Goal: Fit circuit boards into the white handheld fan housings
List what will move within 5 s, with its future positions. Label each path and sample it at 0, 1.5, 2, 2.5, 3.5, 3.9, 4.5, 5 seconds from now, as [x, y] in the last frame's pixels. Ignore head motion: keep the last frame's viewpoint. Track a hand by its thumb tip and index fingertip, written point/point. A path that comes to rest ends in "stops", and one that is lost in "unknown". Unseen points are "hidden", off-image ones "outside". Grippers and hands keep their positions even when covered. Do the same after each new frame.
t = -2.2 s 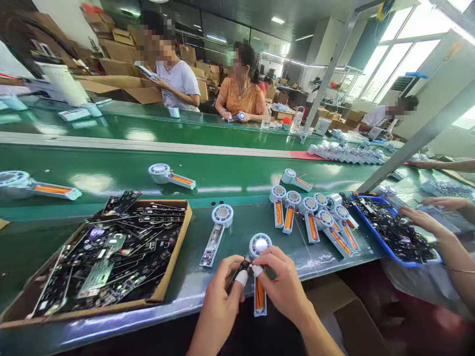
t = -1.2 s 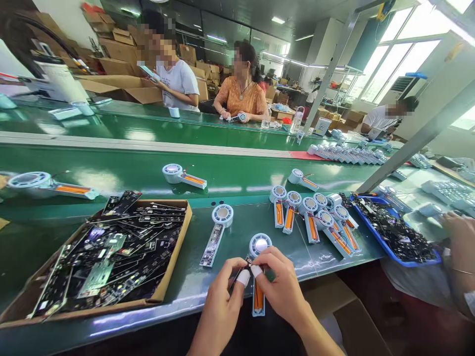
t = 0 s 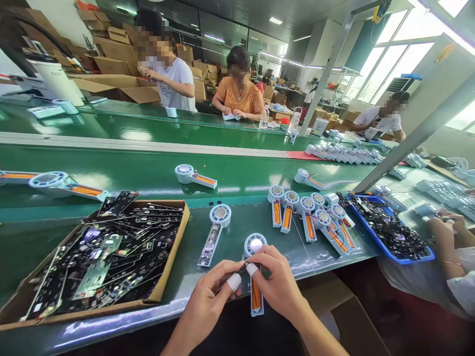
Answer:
white handheld fan housing: [255, 269] [256, 271] [255, 271] [258, 271] [249, 270] [244, 267] [252, 273] [248, 270]
narrow black circuit board: [237, 275] [237, 276] [240, 276] [233, 286] [278, 296] [259, 289] [265, 302] [261, 291]
left hand: [240, 277]/[247, 271] [233, 283]/[245, 271] [238, 283]/[248, 272] [243, 279]/[255, 271] [253, 271]/[254, 264] [245, 268]/[245, 262] [251, 284]/[251, 264] [244, 276]/[246, 263]
right hand: [255, 265]/[245, 266] [256, 272]/[245, 274] [255, 270]/[246, 273] [253, 267]/[244, 270] [264, 277]/[263, 270] [257, 292]/[257, 298] [257, 281]/[264, 318] [260, 300]/[257, 275]

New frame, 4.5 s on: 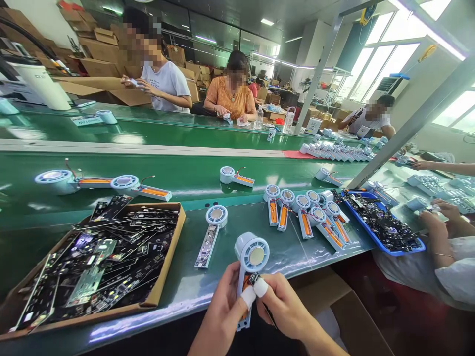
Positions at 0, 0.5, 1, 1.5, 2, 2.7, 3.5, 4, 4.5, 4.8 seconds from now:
white handheld fan housing: [249, 271] [246, 268] [247, 269] [248, 269] [250, 265] [243, 255] [248, 231] [234, 214] [242, 169] [241, 165]
white handheld fan housing with board: [212, 234] [212, 234] [212, 234] [212, 234] [212, 234] [212, 234] [212, 229] [216, 222] [230, 170] [229, 168]
narrow black circuit board: [263, 298] [260, 287] [262, 290] [263, 290] [264, 280] [247, 272] [253, 239] [243, 222] [252, 204] [255, 196]
left hand: [248, 281]/[249, 262] [242, 274]/[243, 262] [242, 272]/[249, 266] [243, 270]/[241, 256] [244, 262]/[248, 252] [241, 264]/[236, 249] [214, 249]/[215, 239] [214, 243]/[226, 231] [222, 250]/[232, 244] [227, 251]/[234, 244]
right hand: [254, 278]/[263, 313] [258, 296]/[255, 272] [260, 303]/[261, 275] [265, 302]/[262, 275] [270, 293]/[266, 266] [254, 284]/[248, 251] [262, 259]/[251, 231] [235, 237]/[231, 226] [233, 179]/[238, 173] [228, 182]/[229, 175]

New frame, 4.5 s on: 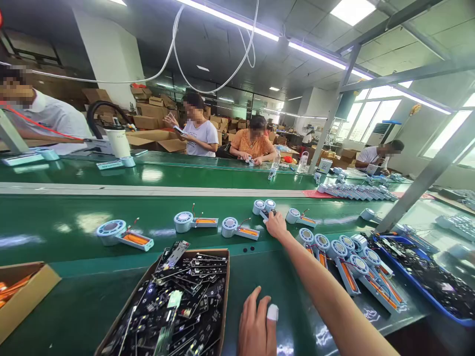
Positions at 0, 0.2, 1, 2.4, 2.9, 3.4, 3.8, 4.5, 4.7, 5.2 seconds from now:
white handheld fan housing: [272, 210] [273, 207] [293, 210] stops
white handheld fan housing with board: [262, 212] [263, 210] [285, 212] stops
white handheld fan housing: [238, 229] [238, 229] [205, 220] [312, 317] [328, 308] [305, 314] [304, 327] [304, 327] [307, 325] [307, 322]
white handheld fan housing: [194, 222] [194, 222] [213, 207] [301, 284] [306, 281] stops
narrow black circuit board: [280, 246] [283, 237] [290, 214] stops
narrow black circuit board: hidden hidden hidden [160, 261] [264, 324] [247, 355] [253, 352] [253, 334] [252, 334] [262, 342]
left hand: [267, 306]/[273, 297] [270, 308]/[273, 297] [266, 307]/[273, 302] [149, 258]/[154, 263] [266, 338]/[252, 324] [261, 333]/[260, 339] [262, 341]/outside [271, 321]/[265, 339] [267, 325]/[264, 348] [264, 341]/outside
right hand: [265, 220]/[268, 214] [262, 224]/[261, 217] [213, 223]/[214, 216] [293, 319]/[290, 288] [311, 322]/[298, 317] [284, 320]/[276, 327] [280, 331]/[271, 338] [277, 331]/[269, 340] [281, 331]/[269, 336] [279, 325]/[270, 335]

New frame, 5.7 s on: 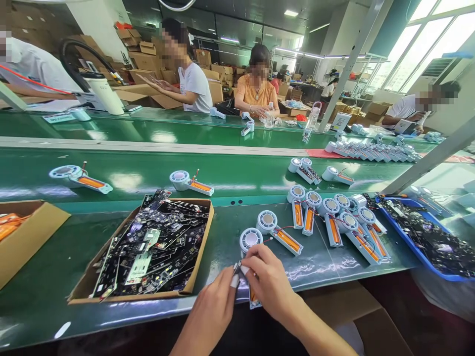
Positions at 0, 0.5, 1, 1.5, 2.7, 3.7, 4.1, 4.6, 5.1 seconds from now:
narrow black circuit board: [235, 274] [237, 277] [232, 282] [230, 276] [224, 283] [228, 278] [229, 279] [224, 287] [223, 287]
left hand: [232, 279]/[242, 283] [232, 278]/[243, 284] [234, 281]/[239, 268] [235, 274]/[242, 275] [230, 279]/[239, 269] [221, 289]/[243, 262] [222, 285]/[238, 261] [229, 284]/[237, 271] [229, 283]/[239, 273]
right hand: [250, 265]/[239, 269] [247, 267]/[241, 272] [257, 257]/[248, 260] [249, 267]/[235, 271] [244, 265]/[236, 268] [253, 272]/[243, 279] [252, 262]/[242, 263] [251, 270]/[241, 271] [245, 268]/[234, 266]

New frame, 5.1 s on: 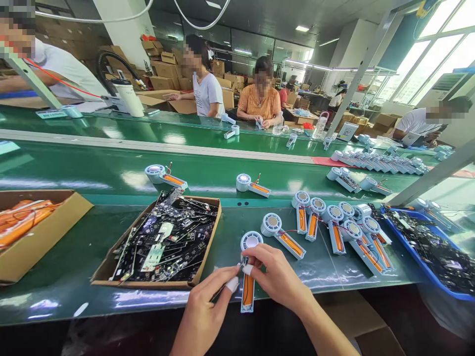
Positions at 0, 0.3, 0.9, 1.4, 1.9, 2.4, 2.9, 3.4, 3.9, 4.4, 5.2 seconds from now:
white handheld fan housing: [250, 269] [250, 269] [252, 273] [252, 267] [254, 271] [257, 272] [257, 267] [254, 264] [249, 264] [248, 258] [247, 253]
narrow black circuit board: [227, 283] [228, 280] [274, 292] [275, 289] [263, 298] [271, 302] [271, 296] [268, 284] [262, 283] [258, 270] [246, 261]
left hand: [233, 280]/[243, 272] [236, 272]/[244, 269] [263, 281]/[262, 272] [252, 267]/[254, 256] [249, 269]/[250, 256] [247, 272]/[254, 256] [248, 274]/[249, 257] [243, 270]/[244, 254] [244, 265]/[244, 251] [242, 266]/[238, 251] [246, 255]/[253, 253]
right hand: [249, 267]/[239, 264] [246, 262]/[238, 264] [259, 270]/[261, 278] [262, 272]/[263, 262] [257, 310]/[262, 307] [262, 275]/[268, 317] [263, 280]/[262, 299] [267, 287]/[264, 265] [264, 294]/[264, 268] [265, 284]/[263, 259] [257, 288]/[252, 251]

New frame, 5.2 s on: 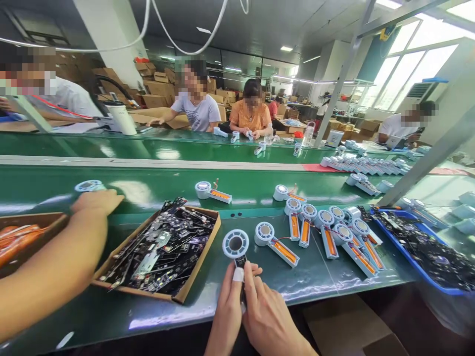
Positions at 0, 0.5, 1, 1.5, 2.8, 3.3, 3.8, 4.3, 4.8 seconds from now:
white handheld fan housing: [239, 262] [243, 255] [241, 248] stops
white handheld fan housing: [275, 243] [275, 243] [273, 247] [271, 257] [263, 277] [264, 278] [266, 281] stops
narrow black circuit board: [242, 272] [246, 263] [231, 260] stops
narrow black circuit board: hidden [169, 252] [226, 270] [240, 286] [247, 287] [250, 287] [247, 290] [238, 294] [244, 289]
left hand: [241, 266]/[249, 263] [172, 269]/[179, 270] [227, 276]/[220, 282] [242, 289]/[234, 277] [251, 288]/[251, 287] [247, 295]/[258, 285] [245, 291]/[259, 288] [241, 292]/[245, 279] [247, 288]/[254, 288]
right hand: [254, 299]/[247, 261] [250, 280]/[249, 250] [286, 264]/[277, 245] [273, 264]/[264, 267] [267, 281]/[259, 288] [264, 282]/[260, 290] [263, 280]/[253, 285] [278, 285]/[268, 288] [262, 283]/[250, 288]

